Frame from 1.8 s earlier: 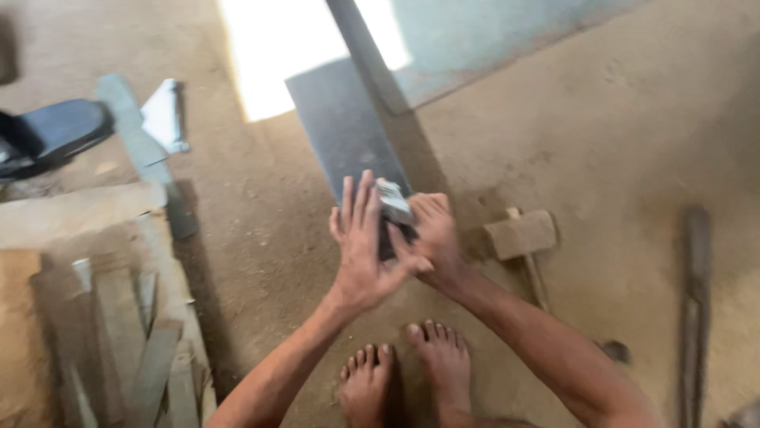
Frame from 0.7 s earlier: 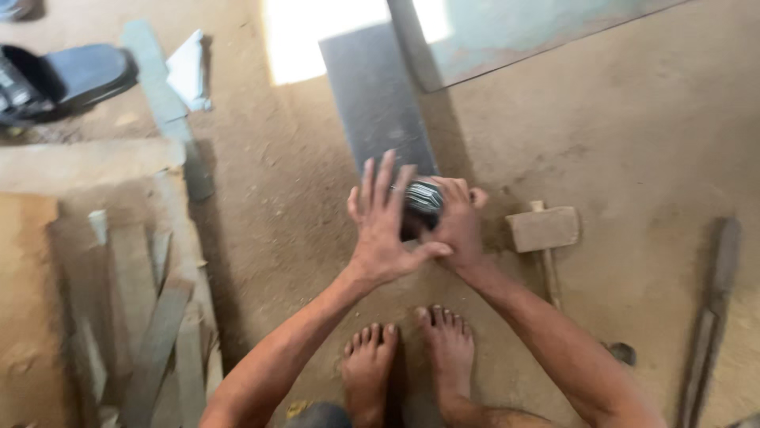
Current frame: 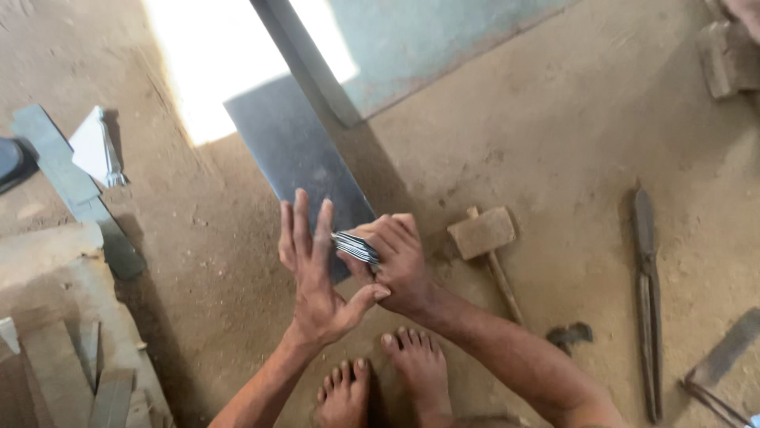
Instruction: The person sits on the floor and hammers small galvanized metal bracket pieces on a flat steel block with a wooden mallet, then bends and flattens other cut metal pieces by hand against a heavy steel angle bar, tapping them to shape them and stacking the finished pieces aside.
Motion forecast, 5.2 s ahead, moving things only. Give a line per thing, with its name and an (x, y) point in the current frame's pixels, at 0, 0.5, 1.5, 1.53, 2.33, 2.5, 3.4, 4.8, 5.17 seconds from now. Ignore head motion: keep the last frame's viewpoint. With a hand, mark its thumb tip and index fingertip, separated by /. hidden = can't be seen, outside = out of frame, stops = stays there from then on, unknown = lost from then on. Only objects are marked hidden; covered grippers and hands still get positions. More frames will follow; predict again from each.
bundle of small galvanized brackets: (355, 248) (358, 253) (561, 119) (580, 113) (610, 62) hidden hidden hidden hidden
heavy steel angle bar: (275, 125) (275, 125) (275, 125) (275, 125) (274, 93) (288, 132) (246, 152) (284, 169) (287, 182)
stack of flat cut metal pieces: (96, 150) (96, 150) (96, 150) (96, 150) (96, 150) (96, 150) (96, 150) (164, 165) (201, 225)
left hand: (383, 290)/(325, 212) (388, 289)/(337, 218) (370, 148)/(357, 102) (366, 143)/(353, 103) (367, 150)/(348, 159) (392, 149)/(369, 161) (318, 198)/(310, 200) (195, 160)/(147, 125) (248, 235)/(215, 215)
right hand: (342, 250)/(350, 232) (351, 254)/(354, 231) (546, 128)/(564, 108) (561, 120)/(579, 102) (480, 190)/(482, 173) (403, 292)/(400, 274) (346, 282)/(348, 258) (350, 295)/(353, 273) (345, 289)/(349, 265)

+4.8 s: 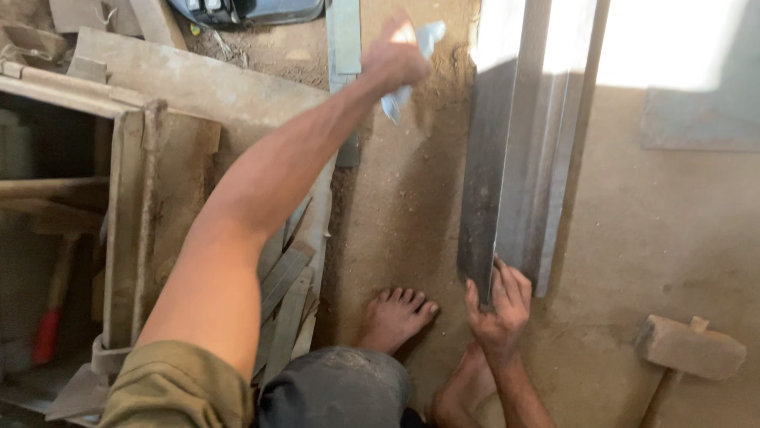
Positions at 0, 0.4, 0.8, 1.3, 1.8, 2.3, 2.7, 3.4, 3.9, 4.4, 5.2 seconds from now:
heavy steel angle bar: (525, 149) (522, 165) (520, 179) (519, 187) (516, 201) stops
stack of flat cut metal pieces: (411, 69) (413, 152) (401, 157) (404, 158) (400, 168) stops
triangular galvanized metal piece: hidden hidden hidden hidden (422, 178) (460, 287) (455, 243) (462, 212) (463, 202) (456, 184) (491, 198)
wooden mallet: (684, 359) (684, 359) (684, 359) (684, 359) (684, 359) (684, 359) (684, 359) (684, 359) (684, 359) (686, 366) (590, 258)
left hand: (421, 65)/(401, 1) (417, 165)/(405, 130) (410, 161)/(392, 130) (405, 159)/(386, 126) (421, 187)/(412, 153) (456, 327)/(487, 263) (464, 274)/(461, 222) (457, 222)/(460, 178) (451, 219)/(457, 178) (445, 194)/(450, 156) (483, 208)/(487, 164)
right hand: (472, 281)/(491, 266) (474, 274)/(495, 259) (470, 274)/(492, 258) (472, 274)/(497, 255) (484, 286)/(516, 251) (462, 292)/(483, 241) (490, 279)/(529, 227) (462, 257)/(471, 218) (455, 247)/(472, 211) (654, 417)/outside (569, 361)/(552, 355)

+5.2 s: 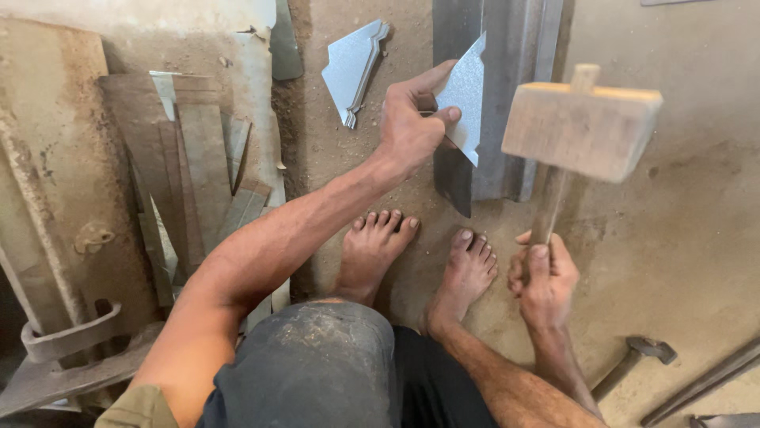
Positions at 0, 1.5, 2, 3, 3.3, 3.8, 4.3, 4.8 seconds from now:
wooden mallet: (572, 152) (641, 131) (665, 127) (592, 133) (628, 140) (707, 300) (684, 130) (611, 120)
left hand: (457, 113)/(458, 59) (460, 113)/(461, 67) (462, 112)/(463, 67) (456, 122)/(456, 84) (455, 117)/(458, 84) (463, 118)/(459, 98) (462, 120)/(456, 100) (462, 127)/(456, 107)
right hand: (551, 258)/(534, 255) (563, 218)/(558, 221) (590, 228)/(579, 232) (559, 205)/(551, 214) (576, 215)/(560, 222) (745, 328)/(706, 305) (603, 228)/(575, 221) (550, 214)/(534, 214)

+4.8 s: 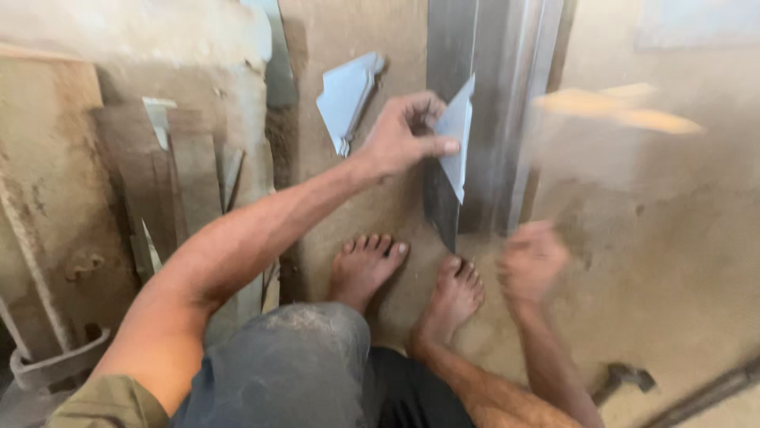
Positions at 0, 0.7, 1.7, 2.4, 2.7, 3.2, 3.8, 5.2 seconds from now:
triangular galvanized metal piece: (456, 136) (458, 134) (444, 122) (447, 133) (450, 135) (441, 151) (365, 196) (365, 196)
wooden mallet: (606, 149) (674, 126) (564, 175) (721, 274) (724, 270) (636, 208) (631, 204) (620, 217)
left hand: (457, 150)/(452, 130) (466, 144)/(444, 99) (467, 154)/(445, 98) (467, 154)/(446, 104) (465, 155)/(444, 104) (479, 156)/(452, 110) (365, 105)/(347, 61) (438, 213)/(425, 150)
right hand: (544, 236)/(529, 234) (554, 234)/(540, 238) (559, 248)/(528, 259) (650, 291)/(604, 283) (704, 283)/(624, 275) (573, 270)/(587, 273) (578, 263)/(602, 260) (459, 215)/(505, 159)

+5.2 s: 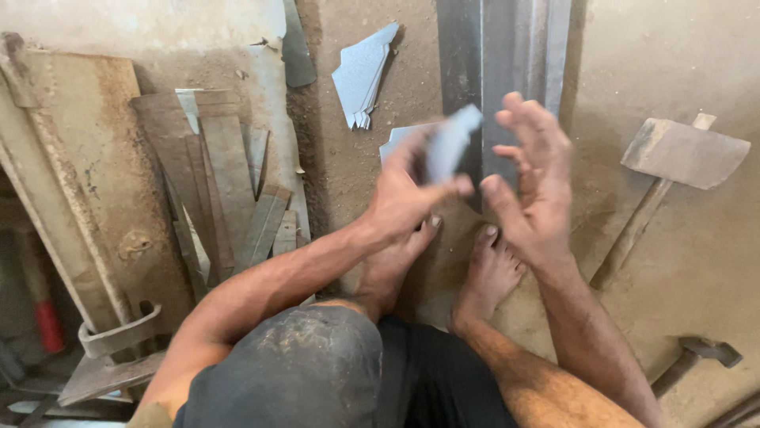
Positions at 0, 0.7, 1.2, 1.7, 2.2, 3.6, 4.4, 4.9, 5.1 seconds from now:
triangular galvanized metal piece: (449, 147) (454, 109) (451, 104) (441, 75) (480, 84) (487, 87) (475, 87) stops
wooden mallet: (673, 170) (673, 170) (673, 170) (671, 180) (693, 112) outside (618, 104) (739, 96) outside
left hand: (468, 185)/(449, 121) (449, 131)/(443, 76) (443, 123)/(439, 74) (435, 93)/(435, 44) (471, 102)/(467, 46) (477, 101)/(479, 56) (471, 101)/(475, 63) (469, 99)/(470, 74) (477, 104)/(471, 78)
right hand: (490, 179)/(536, 114) (458, 165)/(467, 115) (455, 160)/(464, 117) (610, 258)/(621, 258) (628, 249)/(609, 244) (714, 264)/(667, 245) (588, 189)/(577, 201) (667, 216)/(623, 229) outside/(750, 304)

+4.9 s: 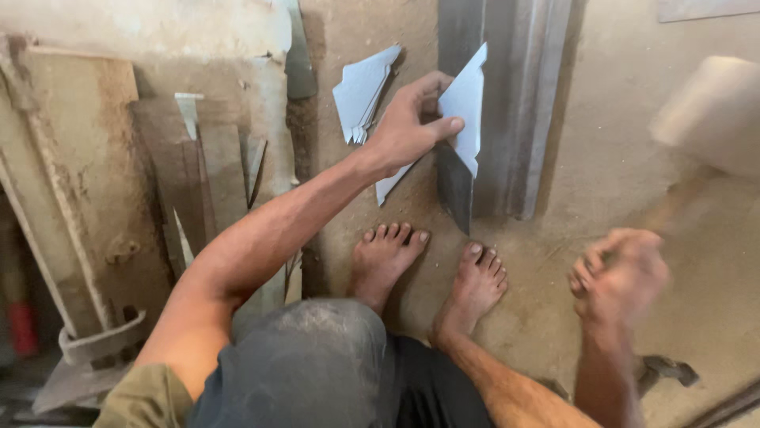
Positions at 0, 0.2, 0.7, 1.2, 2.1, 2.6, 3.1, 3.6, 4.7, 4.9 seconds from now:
triangular galvanized metal piece: (467, 107) (465, 107) (471, 108) (474, 113) (480, 112) (480, 110) (478, 110) (476, 111) (408, 158) (408, 158)
wooden mallet: (707, 137) (745, 346) (712, 269) (731, 249) (578, 117) (733, 271) (724, 254) (697, 107) (641, 185) (641, 183)
left hand: (462, 119)/(465, 95) (469, 125)/(465, 99) (474, 127)/(466, 104) (475, 133)/(467, 111) (477, 134)/(455, 77) (481, 136)/(456, 72) (478, 133)/(457, 74) (477, 137)/(457, 78) (407, 109)/(381, 77) (378, 105)/(363, 54)
right hand: (638, 242)/(598, 251) outside/(707, 329) (607, 251)/(578, 243) (657, 261)/(603, 250) (595, 218)/(572, 226) (709, 265)/(648, 242) (680, 267)/(620, 258) (567, 222)/(537, 237) (591, 246)/(618, 247) (589, 243)/(613, 241)

